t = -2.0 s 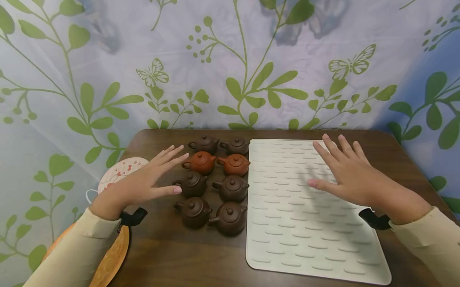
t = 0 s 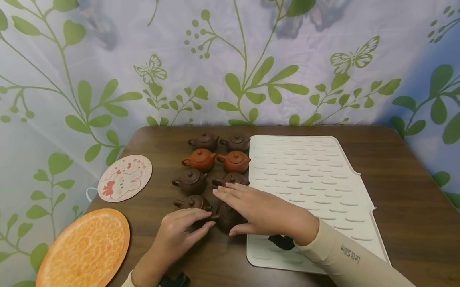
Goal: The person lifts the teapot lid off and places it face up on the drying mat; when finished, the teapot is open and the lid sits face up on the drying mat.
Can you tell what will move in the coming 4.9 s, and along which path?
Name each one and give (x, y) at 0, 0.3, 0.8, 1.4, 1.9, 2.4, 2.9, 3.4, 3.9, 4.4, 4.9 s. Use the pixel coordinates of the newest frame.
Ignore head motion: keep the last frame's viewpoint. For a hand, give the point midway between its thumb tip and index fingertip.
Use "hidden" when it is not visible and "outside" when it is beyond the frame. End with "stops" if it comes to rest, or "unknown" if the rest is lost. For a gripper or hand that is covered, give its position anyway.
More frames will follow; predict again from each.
dark brown teapot lid: (227, 211) (227, 211) (227, 211) (227, 211) (229, 211) (229, 211) (229, 210) (229, 210) (228, 207) (231, 198) (237, 185)
right hand: (225, 213) (228, 212) (228, 212) (230, 209) (230, 209) (231, 210) (231, 210) (231, 209) (231, 205) (234, 196) (239, 181)

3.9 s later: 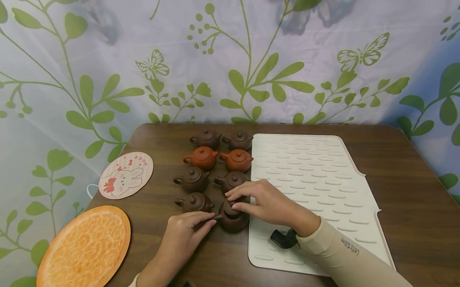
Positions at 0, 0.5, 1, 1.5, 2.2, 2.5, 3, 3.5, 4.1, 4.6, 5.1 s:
dark brown teapot lid: (231, 207) (233, 198) (240, 185) (256, 164) (286, 143) (297, 142) (313, 139) (328, 139) (327, 149) (325, 152) (325, 152)
right hand: (233, 205) (237, 196) (242, 181) (260, 158) (289, 141) (297, 140) (314, 136) (328, 136) (327, 146) (325, 152) (333, 146)

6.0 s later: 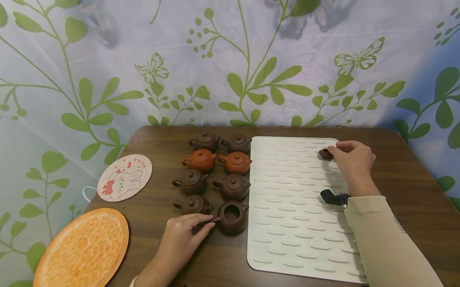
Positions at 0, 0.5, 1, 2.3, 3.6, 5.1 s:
left hand: (217, 221) (215, 221) (219, 211) (223, 183) stops
right hand: (337, 145) (332, 141) (308, 141) (243, 166) (234, 182) (234, 181)

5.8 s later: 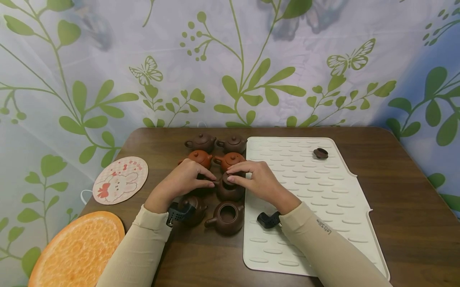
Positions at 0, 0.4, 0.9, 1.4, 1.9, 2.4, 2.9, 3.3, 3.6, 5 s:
dark brown teapot lid: (229, 179) (230, 177) (230, 174) (233, 169) (237, 163) (246, 158) (267, 150) (291, 147) (303, 149) (320, 166)
right hand: (230, 177) (231, 174) (233, 171) (234, 164) (239, 157) (247, 156) (268, 150) (289, 147) (301, 147) (322, 166)

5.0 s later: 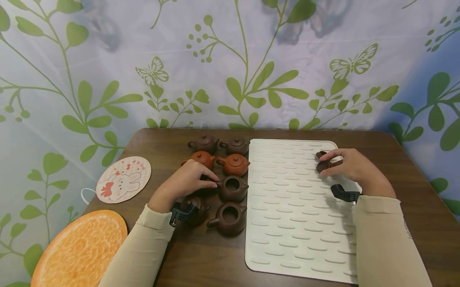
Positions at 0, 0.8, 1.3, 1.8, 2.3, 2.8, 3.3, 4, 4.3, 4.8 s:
left hand: (222, 185) (221, 186) (222, 186) (222, 184) (219, 176) (221, 159) (224, 157) (226, 160) stops
right hand: (324, 168) (328, 160) (327, 148) (307, 145) (280, 153) (256, 160) (240, 156) (236, 160) stops

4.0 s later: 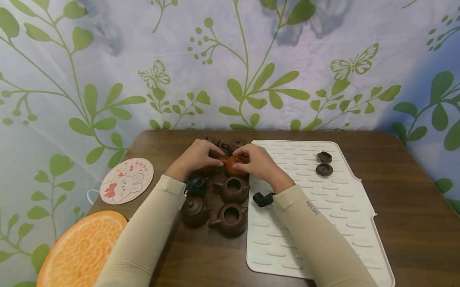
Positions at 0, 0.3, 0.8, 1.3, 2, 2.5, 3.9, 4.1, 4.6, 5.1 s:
orange-red teapot lid: (236, 161) (235, 161) (235, 161) (235, 161) (235, 162) (235, 161) (243, 155) (249, 154) (271, 156) (291, 159)
right hand: (237, 161) (236, 161) (236, 161) (237, 160) (237, 159) (238, 158) (246, 152) (251, 152) (271, 157) (292, 160)

